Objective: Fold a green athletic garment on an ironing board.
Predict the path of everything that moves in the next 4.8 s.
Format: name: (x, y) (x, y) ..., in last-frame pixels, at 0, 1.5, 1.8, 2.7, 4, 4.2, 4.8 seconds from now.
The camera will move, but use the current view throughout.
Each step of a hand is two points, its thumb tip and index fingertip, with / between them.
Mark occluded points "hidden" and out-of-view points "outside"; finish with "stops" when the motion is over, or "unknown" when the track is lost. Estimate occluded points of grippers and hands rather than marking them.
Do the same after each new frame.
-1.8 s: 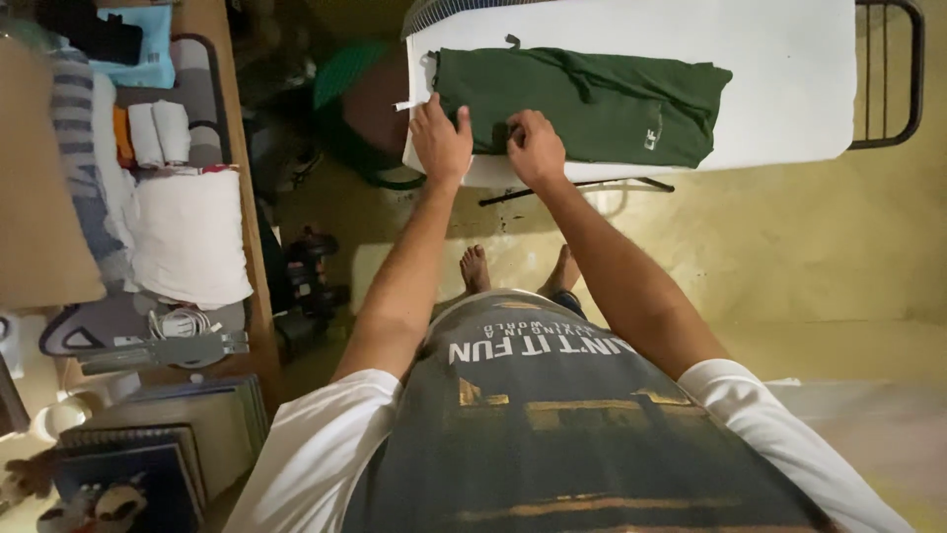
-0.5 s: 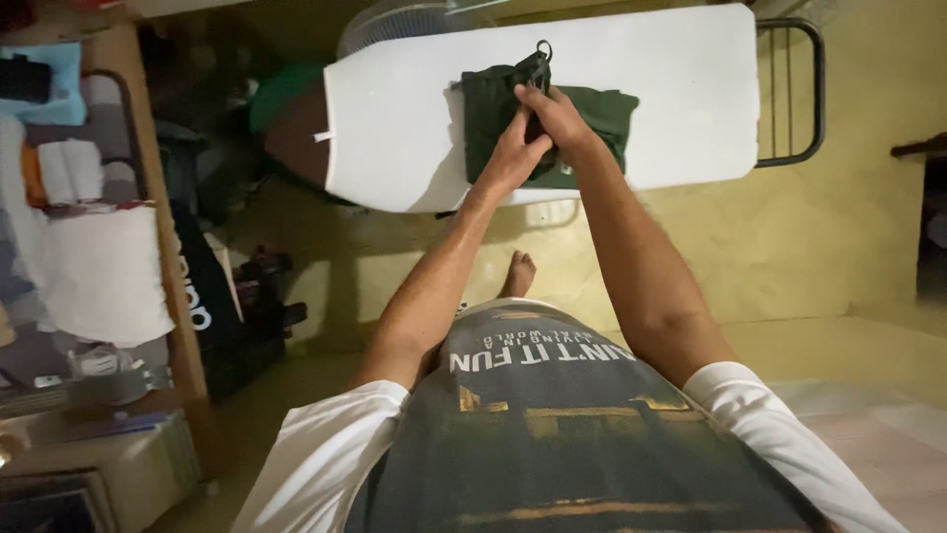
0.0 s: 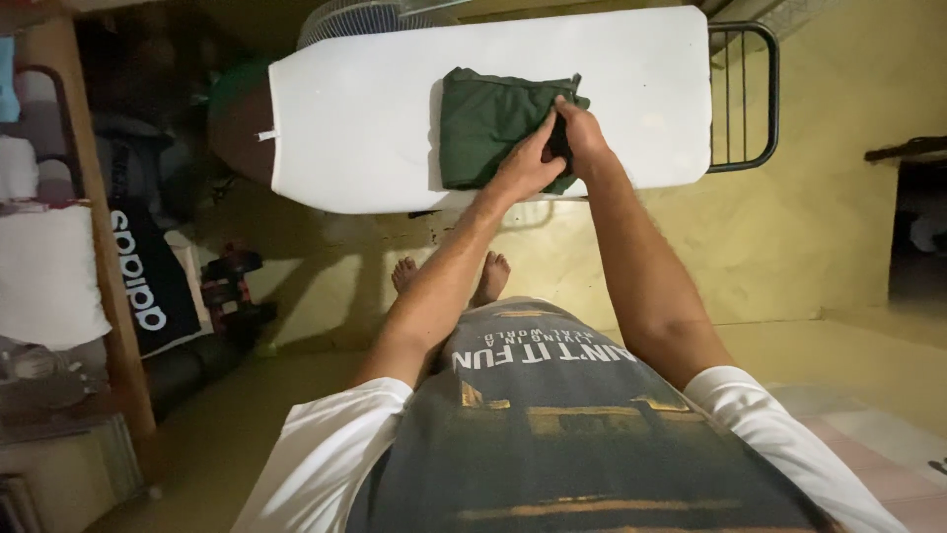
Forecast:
left hand: (561, 159)/(552, 103) (560, 135)/(561, 115) (569, 139)/(556, 111) (574, 126)/(547, 106) (577, 153)/(557, 120) (601, 152)/(557, 122) (591, 155)/(553, 131)
right hand: (559, 94)/(545, 112) (625, 112)/(627, 113) (592, 118)/(590, 90) (574, 100)/(574, 103) (631, 50)/(623, 49) (627, 47)/(621, 47) (665, 44)/(650, 37)

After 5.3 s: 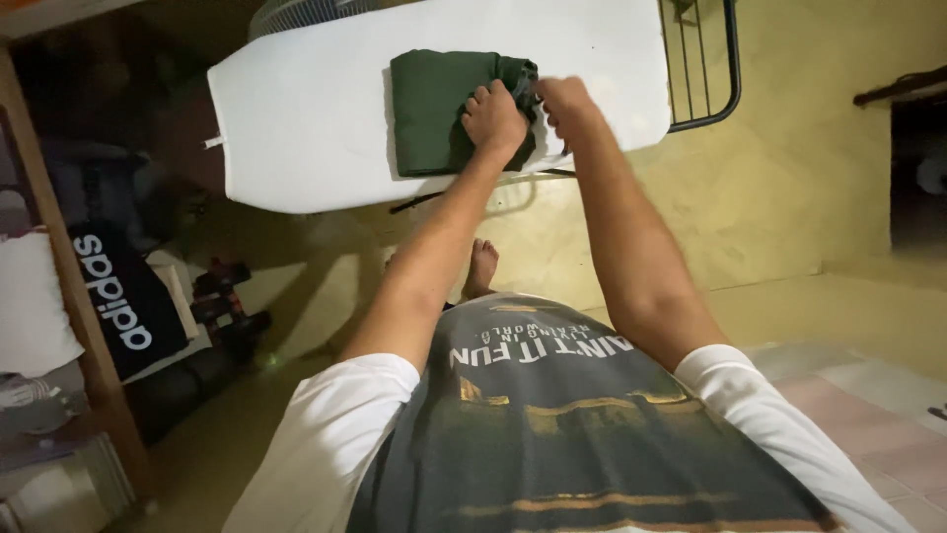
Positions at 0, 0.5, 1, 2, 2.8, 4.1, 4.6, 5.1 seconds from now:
dark green drawstring shorts: (462, 114) (460, 113) (461, 111) (460, 102) (469, 107) (282, 154) (180, 192) (74, 247)
left hand: (513, 111)/(498, 92) (502, 77)/(505, 93) (502, 103)/(486, 99) (461, 55)/(454, 58) (419, 107)/(375, 102) (221, 178)/(250, 172) (127, 231)/(160, 225) (15, 318)/(54, 278)
right hand: (534, 84)/(544, 98) (514, 66)/(513, 89) (516, 90)/(532, 100) (498, 94)/(493, 81) (497, 100)/(540, 100) (299, 127)/(299, 112) (174, 159)/(182, 139) (63, 193)/(84, 159)

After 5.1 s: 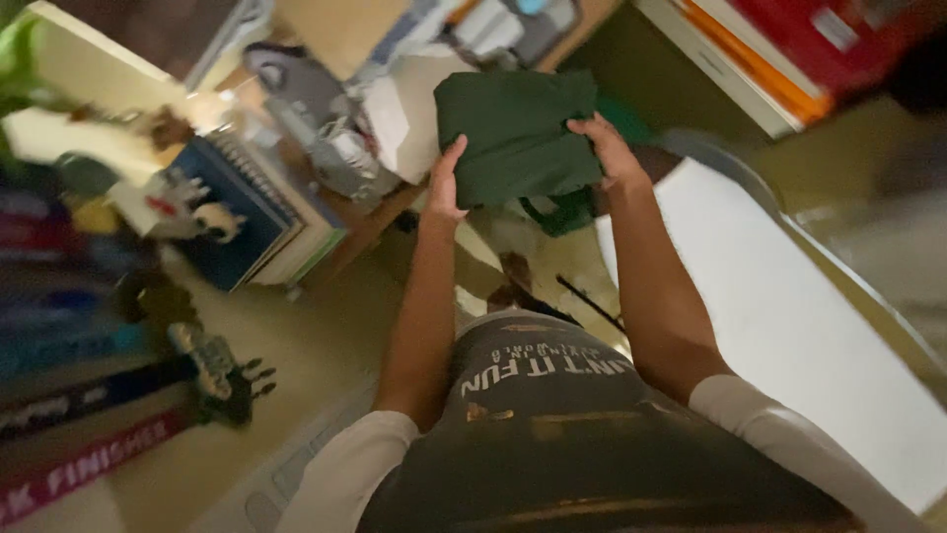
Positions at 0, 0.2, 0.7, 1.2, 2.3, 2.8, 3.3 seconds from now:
dark green drawstring shorts: (518, 136) (480, 116) (422, 95) (420, 93) (427, 95) stops
left hand: (457, 137)/(476, 128) (423, 124)/(432, 123) (383, 115)/(368, 115) (391, 88)/(362, 63) (443, 91)/(448, 78) (485, 123)/(488, 109) (551, 188)/(566, 170)
right hand: (573, 119)/(590, 108) (529, 86)/(518, 71) (462, 49)/(461, 43) (436, 48)/(424, 18) (468, 65)/(457, 66) (482, 108)/(476, 118) (556, 168)/(554, 179)

